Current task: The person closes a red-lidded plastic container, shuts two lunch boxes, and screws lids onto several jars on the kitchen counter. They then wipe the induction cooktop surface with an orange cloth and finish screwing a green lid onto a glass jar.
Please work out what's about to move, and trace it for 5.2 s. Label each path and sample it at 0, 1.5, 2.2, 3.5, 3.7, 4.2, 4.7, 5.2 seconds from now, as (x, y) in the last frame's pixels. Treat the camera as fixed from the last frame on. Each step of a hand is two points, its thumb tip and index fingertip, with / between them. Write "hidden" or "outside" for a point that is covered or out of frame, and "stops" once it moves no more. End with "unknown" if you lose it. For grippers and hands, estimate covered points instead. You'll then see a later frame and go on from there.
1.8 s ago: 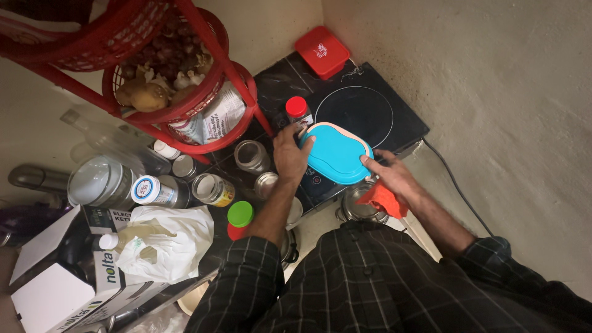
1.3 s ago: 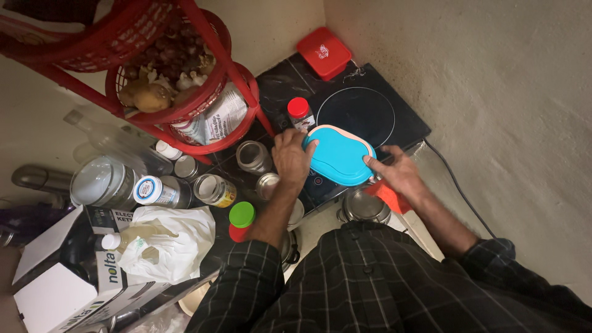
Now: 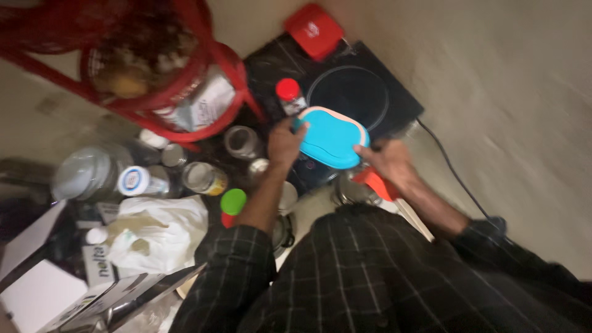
blue-lidded lunch box: (332, 138) (336, 137) (367, 84) (302, 7) (303, 4) (301, 12) (307, 13) (307, 13)
orange cloth: (376, 183) (374, 192) (380, 157) (404, 181) (404, 182) (403, 182) (405, 178) (412, 167)
left hand: (308, 124)/(295, 118) (311, 122)/(291, 113) (377, 94)/(343, 91) (306, 5)/(297, 12) (306, 4)/(298, 10) (302, 9)/(299, 19) (296, 30)/(289, 24) (306, 92)/(284, 65)
right hand: (355, 149)/(372, 149) (358, 144)/(360, 151) (388, 100)/(375, 116) (419, 125)/(400, 149) (420, 127)/(401, 147) (418, 126)/(400, 141) (415, 126)/(401, 145) (416, 115)/(401, 127)

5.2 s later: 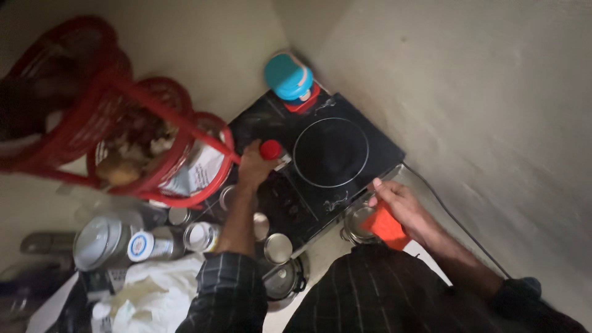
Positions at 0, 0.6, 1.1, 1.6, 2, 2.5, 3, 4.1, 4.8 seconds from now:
small red-lidded jar: (274, 154) (260, 188) (241, 285) (242, 331) outside outside (194, 320) (194, 316) (194, 316)
orange cloth: (387, 225) (333, 194) (325, 194) (325, 194) (325, 194) (325, 194) (325, 193) (292, 171) (292, 168)
left hand: (281, 161)/(260, 139) (267, 190)/(249, 181) (256, 290)/(230, 264) outside/(222, 303) outside/(228, 317) (201, 328)/(181, 327) (209, 318)/(185, 320) (279, 275)/(278, 249) (287, 269)/(283, 244)
right hand: (376, 180)/(368, 189) (321, 174)/(323, 162) (257, 272)/(263, 242) outside/(244, 301) outside/(245, 309) (259, 309)/(263, 283) (291, 236)/(293, 215) (255, 194)/(246, 184) (254, 179)/(250, 172)

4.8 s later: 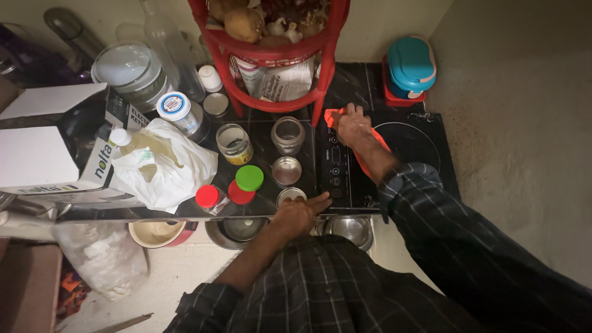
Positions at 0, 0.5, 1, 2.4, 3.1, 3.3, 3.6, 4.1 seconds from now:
orange cloth: (368, 144) (376, 158) (361, 146) (375, 177) (351, 164) (369, 170) (366, 179) (357, 166)
right hand: (335, 127)/(335, 118) (340, 143)/(335, 133) (343, 131)/(344, 113) (349, 159)/(347, 145) (330, 138)/(331, 127) (328, 156)/(332, 154) (330, 150)/(331, 144) (334, 129)/(329, 122)

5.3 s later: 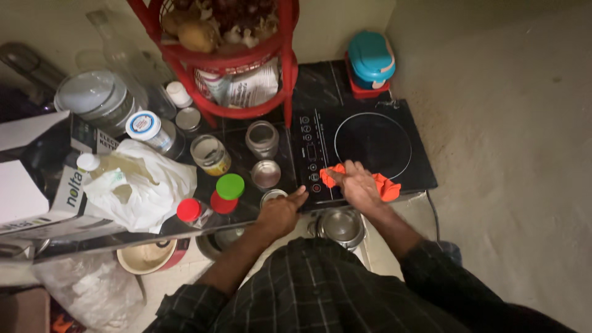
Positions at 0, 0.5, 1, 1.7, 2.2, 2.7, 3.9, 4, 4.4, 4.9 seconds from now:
orange cloth: (379, 185) (349, 155) (370, 151) (378, 164) (400, 202) (341, 222) (425, 220) (417, 228) (429, 195) (411, 211)
right hand: (339, 182)/(326, 170) (329, 119)/(324, 113) (370, 123)/(380, 106) (398, 139)/(412, 135) (415, 187)/(435, 179) (354, 211)/(365, 189) (419, 230)/(430, 217) (429, 220)/(437, 208) (425, 201)/(432, 190) (421, 196)/(429, 193)

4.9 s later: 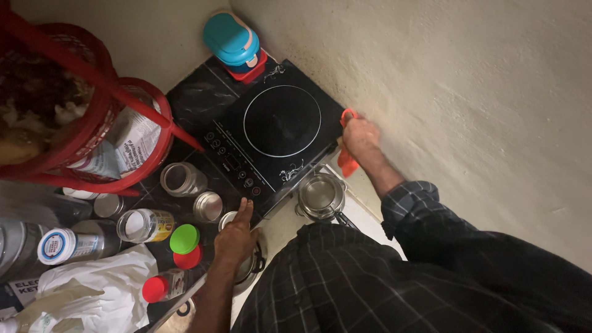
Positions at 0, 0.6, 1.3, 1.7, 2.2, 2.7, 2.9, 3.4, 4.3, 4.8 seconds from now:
orange cloth: (347, 151) (345, 140) (332, 141) (302, 196) (308, 172) (303, 153) (304, 173) (315, 147) (317, 150) (317, 131)
right hand: (346, 133)/(351, 125) (345, 144)/(347, 136) (321, 167)/(323, 160) (309, 166)/(313, 162) (301, 166)/(309, 157) (293, 174)/(296, 172) (295, 149)/(296, 147) (292, 160)/(294, 152) (301, 131)/(304, 129) (293, 142)/(292, 137)

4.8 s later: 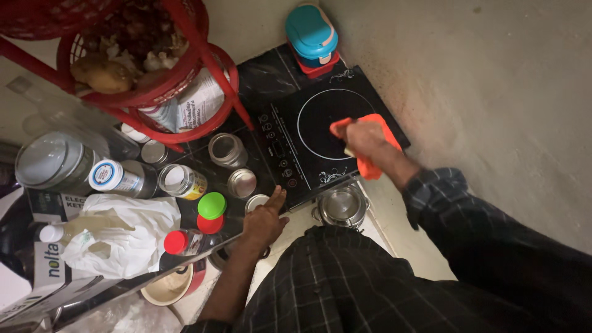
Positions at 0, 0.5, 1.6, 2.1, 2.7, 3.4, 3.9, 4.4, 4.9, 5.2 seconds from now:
orange cloth: (374, 141) (368, 135) (366, 152) (365, 149) (390, 130) (365, 125) (363, 127) (368, 132) (357, 119) (354, 93)
right hand: (347, 144)/(347, 139) (345, 149)/(346, 152) (343, 127)/(335, 123) (341, 133)/(343, 130) (364, 135)/(363, 127) (349, 74)/(352, 76) (352, 81)/(358, 81) (357, 90)/(363, 84) (342, 83)/(342, 75) (316, 97)/(314, 99)

